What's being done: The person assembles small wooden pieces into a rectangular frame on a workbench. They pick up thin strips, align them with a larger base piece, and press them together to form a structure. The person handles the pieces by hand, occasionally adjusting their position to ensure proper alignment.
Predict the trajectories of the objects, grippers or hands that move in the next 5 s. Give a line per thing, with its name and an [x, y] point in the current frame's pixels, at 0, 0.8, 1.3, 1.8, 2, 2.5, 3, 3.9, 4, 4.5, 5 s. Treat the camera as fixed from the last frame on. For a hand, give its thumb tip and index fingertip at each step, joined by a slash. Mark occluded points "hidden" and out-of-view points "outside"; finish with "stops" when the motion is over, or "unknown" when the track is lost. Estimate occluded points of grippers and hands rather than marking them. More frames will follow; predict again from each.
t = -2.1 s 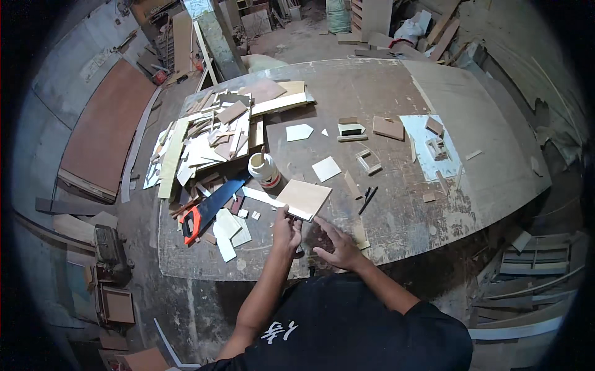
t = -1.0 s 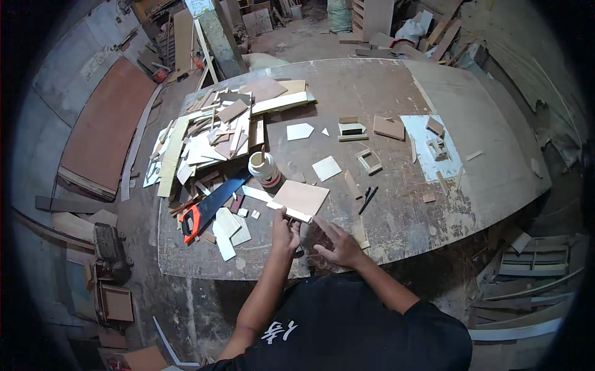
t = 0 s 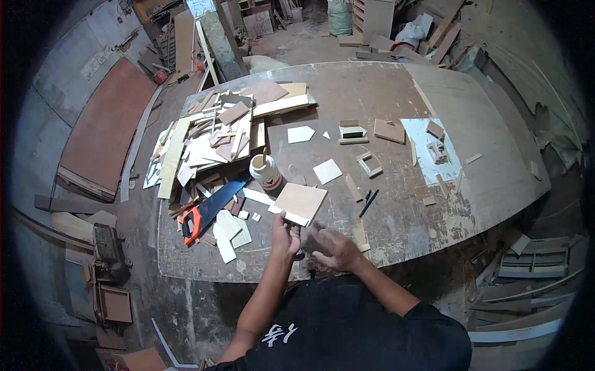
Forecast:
plywood panel with white edge strip: [298, 203] [275, 206] [239, 227] [249, 222] [255, 219] [265, 214] [275, 220] [290, 211] [287, 209] [288, 211] [287, 224]
small triangular wood scrap: [326, 135] [326, 135] [326, 135] [326, 135] [326, 135] [326, 135] [326, 135] [332, 150] [325, 159] [286, 183] [275, 192]
left hand: [282, 211]/[289, 206] [261, 217]/[267, 211] [227, 237]/[231, 232] [235, 230]/[238, 229] [239, 227]/[245, 223] [249, 222]/[252, 222] [258, 225]/[262, 219] [275, 212]/[277, 210] [270, 207]/[275, 204] [271, 208]/[278, 202] [269, 218]/[273, 214]
right hand: [317, 255]/[312, 229] [314, 255]/[309, 235] [322, 228]/[332, 210] [320, 240]/[326, 223] [325, 229]/[335, 211] [320, 229]/[327, 216] [324, 189]/[326, 189] [334, 152]/[335, 150] [329, 157]/[328, 155] [298, 188]/[297, 174] [281, 198]/[280, 185]

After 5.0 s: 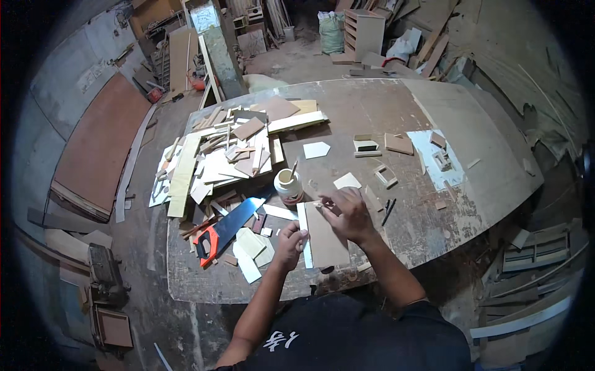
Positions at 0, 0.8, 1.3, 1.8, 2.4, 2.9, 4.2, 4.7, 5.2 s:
plywood panel with white edge strip: [324, 236] [318, 248] [318, 250] [317, 252] [317, 253] [315, 252] [307, 239] stops
small triangular wood scrap: [318, 203] [304, 217] [301, 221] [300, 220] [301, 217] [299, 223] [299, 266] [299, 262] [296, 254]
left hand: [305, 231]/[308, 227] [300, 244]/[299, 243] [299, 248]/[300, 245] [299, 248]/[299, 245] [298, 248]/[302, 244] [297, 247]/[299, 243] [287, 243]/[294, 238] stops
right hand: [324, 209]/[323, 196] [312, 220]/[305, 204] [307, 224]/[302, 210] [307, 227]/[299, 213] [306, 222]/[298, 207] [305, 229]/[299, 215] [305, 276]/[295, 264] [308, 269]/[297, 259] [305, 264]/[296, 251]

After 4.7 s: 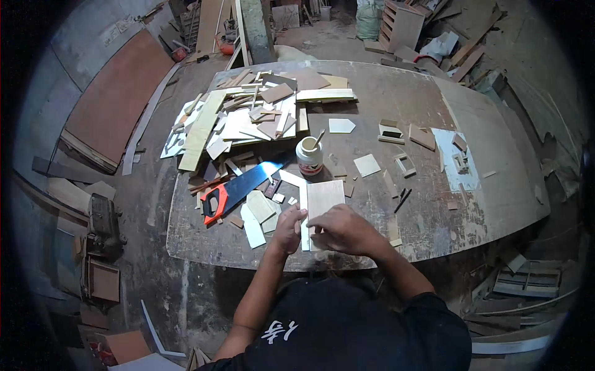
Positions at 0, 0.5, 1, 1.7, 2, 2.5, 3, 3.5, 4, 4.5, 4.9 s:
plywood panel with white edge strip: [324, 210] [325, 213] [323, 210] [323, 214] [318, 209] [325, 210] [352, 211] [389, 205] [419, 207] [428, 207] [427, 205]
small triangular wood scrap: [314, 230] [313, 221] [312, 231] [310, 222] [308, 241] [312, 218] [339, 223] [391, 228] [425, 216] [436, 214] [437, 214]
left hand: [303, 211]/[310, 207] [305, 212]/[311, 210] [302, 210]/[308, 207] [302, 211]/[307, 208] [297, 209]/[301, 210] [305, 208]/[307, 210] [331, 210]/[332, 210] [370, 201]/[369, 205] [402, 206]/[400, 208] [413, 203]/[411, 204] [413, 204]/[411, 203]
right hand: [321, 239]/[312, 227] [319, 233]/[312, 218] [317, 240]/[309, 228] [317, 232]/[310, 218] [317, 247]/[305, 235] [319, 229]/[311, 215] [348, 240]/[338, 226] [394, 236]/[388, 225] [423, 226]/[421, 212] [433, 222]/[431, 209] [435, 225]/[434, 213]

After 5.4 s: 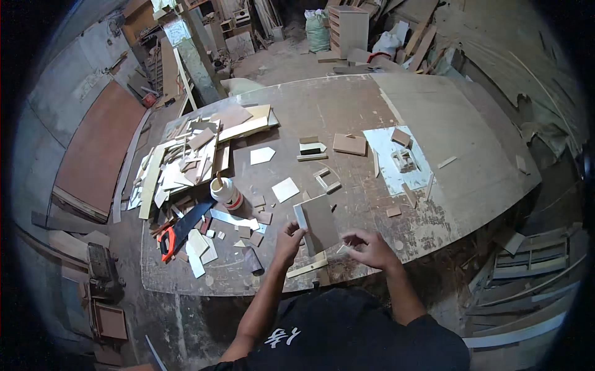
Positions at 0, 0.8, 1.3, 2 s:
plywood panel with white edge strip: [317, 224] [292, 242] [286, 243] [286, 243]
left hand: [305, 229]/[304, 225] [277, 242]/[281, 243] [270, 260]/[266, 257] [267, 263]/[266, 259]
right hand: [349, 250]/[345, 238] [351, 241]/[351, 233] [327, 256]/[329, 258] [311, 251]/[305, 251]

